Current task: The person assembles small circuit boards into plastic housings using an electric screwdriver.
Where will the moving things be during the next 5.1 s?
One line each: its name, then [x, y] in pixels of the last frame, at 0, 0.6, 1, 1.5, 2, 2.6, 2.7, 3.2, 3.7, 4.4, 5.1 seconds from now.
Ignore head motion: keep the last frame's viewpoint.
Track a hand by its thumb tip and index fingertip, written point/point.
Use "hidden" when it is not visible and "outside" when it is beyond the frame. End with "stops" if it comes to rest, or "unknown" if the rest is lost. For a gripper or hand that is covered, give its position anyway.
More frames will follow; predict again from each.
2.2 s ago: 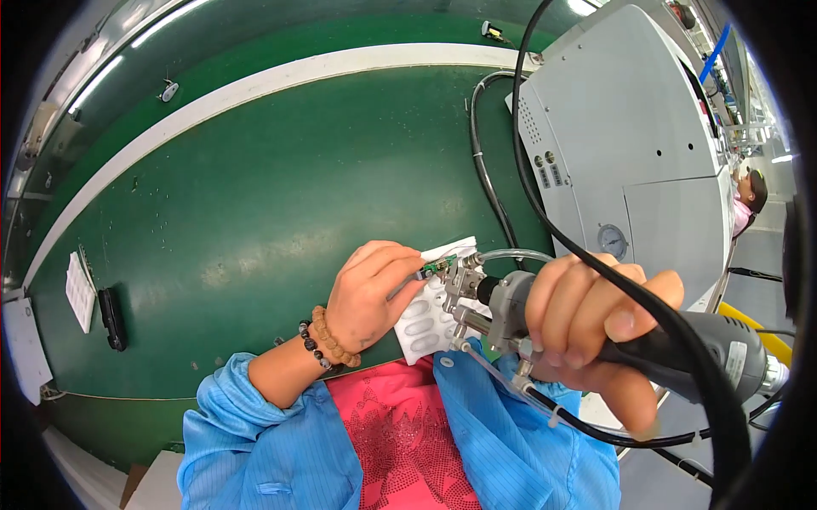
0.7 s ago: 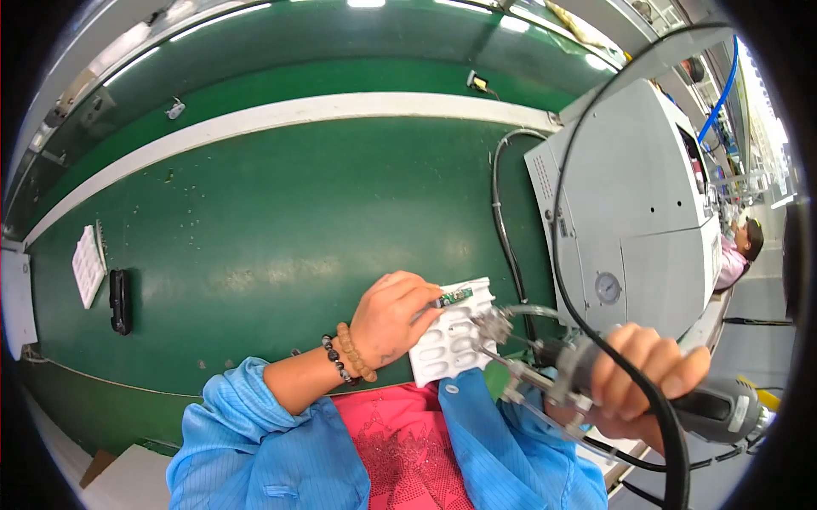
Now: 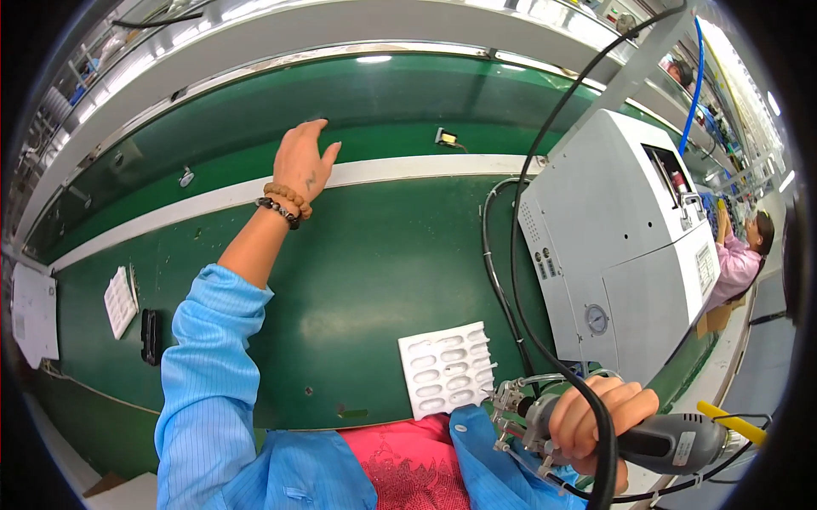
grey electric screwdriver: [613, 432] [637, 425] [627, 418] [599, 419] [557, 370] [535, 364] [533, 363] [589, 417] [582, 446] [598, 459] [624, 437]
small circuit board module: [319, 122] [282, 107] stops
small circuit board module: [447, 138] [450, 126] [474, 267] [457, 344] [447, 343] [439, 344] [438, 345] [431, 343] [368, 336] [229, 152] [229, 152]
small circuit board module: hidden hidden hidden hidden hidden [479, 153] [479, 153] [479, 153] [479, 153] [479, 153] [462, 142]
left hand: [334, 145]/[322, 123] [428, 140]/[435, 123] [425, 283]/[429, 262] [430, 354]/[433, 337] [437, 358]/[438, 341] [435, 359]/[441, 341] [435, 360]/[440, 343] [436, 357]/[434, 338] [402, 321]/[394, 308] [407, 186]/[406, 166] [456, 145]/[458, 135]
right hand: [606, 484]/[609, 428] [615, 467]/[622, 430] [622, 465]/[626, 436] [601, 499]/[608, 423] [581, 455]/[566, 362] [553, 440]/[546, 361] [550, 438]/[543, 359] [620, 505]/[639, 426] [600, 495]/[592, 437] [572, 509]/[587, 457] [595, 471]/[614, 444]

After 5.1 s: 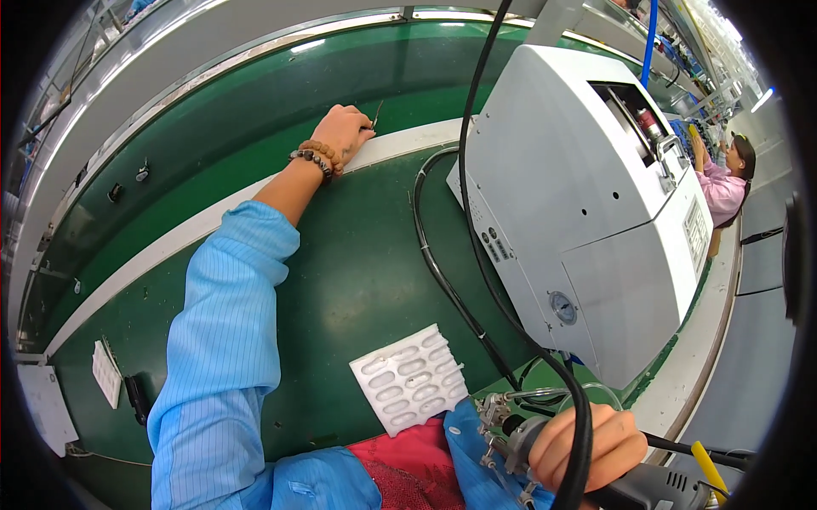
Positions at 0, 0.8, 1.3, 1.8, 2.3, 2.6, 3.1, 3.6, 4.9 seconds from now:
grey electric screwdriver: [600, 469] [558, 506] [558, 509] [509, 477] [442, 440] [434, 437] [434, 432] [394, 422] [591, 489]
small circuit board module: [369, 125] [316, 323] [373, 383] [376, 376] [359, 375] [353, 375] [346, 376] [342, 377] [180, 158]
left hand: [371, 129]/[371, 117] [324, 311]/[321, 265] [365, 364]/[365, 341] [385, 374]/[382, 354] [385, 374]/[381, 356] [383, 375]/[379, 357] [383, 374]/[378, 357] [384, 376]/[382, 356] [344, 148]/[342, 126]
right hand: outside/[587, 477] outside outside outside/[525, 496] outside/[449, 445] outside/[436, 441] outside/[439, 437] outside/[411, 418] outside/[589, 508]

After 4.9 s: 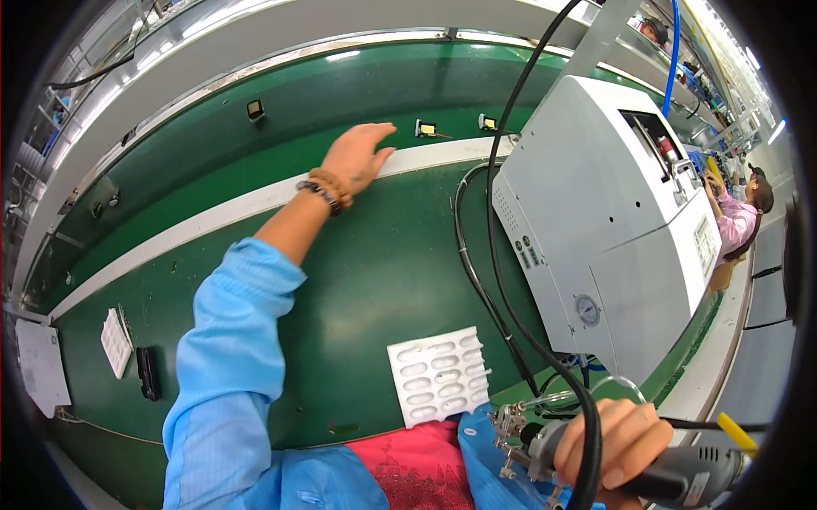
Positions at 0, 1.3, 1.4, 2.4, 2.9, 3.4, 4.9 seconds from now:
grey electric screwdriver: [619, 462] [585, 460] [582, 459] [497, 393] [476, 380] [605, 462] [622, 458]
small circuit board module: [426, 129] [437, 358] [435, 356] [406, 358] [403, 356] [411, 357] [185, 205]
small circuit board module: [488, 122] [488, 122] [488, 122] [488, 122] [488, 122] [488, 122] [398, 338]
left hand: [391, 150]/[391, 129] [416, 363]/[421, 346] [417, 364]/[422, 347] [421, 371]/[424, 351] [423, 369]/[425, 351] [416, 362]/[414, 341] [372, 334]/[369, 312]
right hand: outside/[619, 478] [577, 508]/[588, 481] [572, 501]/[585, 481] [530, 497]/[508, 390] [492, 480]/[492, 380] outside/[639, 467] outside/[603, 457]

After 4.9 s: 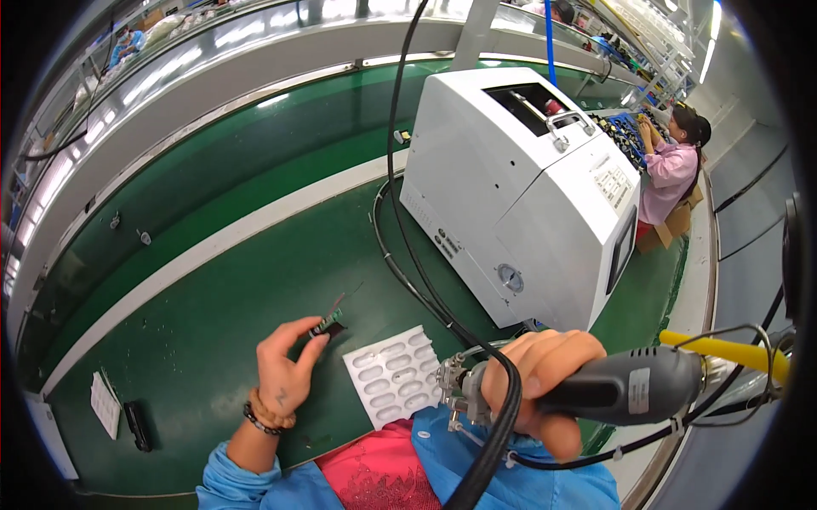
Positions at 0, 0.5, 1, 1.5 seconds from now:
grey electric screwdriver: [562, 386] [517, 381] [481, 364] [427, 329]
small circuit board module: [325, 325] [332, 350] [364, 344] [356, 340]
left hand: [322, 342]/[315, 323] [343, 355]/[338, 338] [379, 363]/[375, 345] [383, 367]/[378, 347]
right hand: [563, 471]/[534, 388] [578, 468]/[544, 369] [532, 457]/[495, 355] [481, 410]/[432, 316]

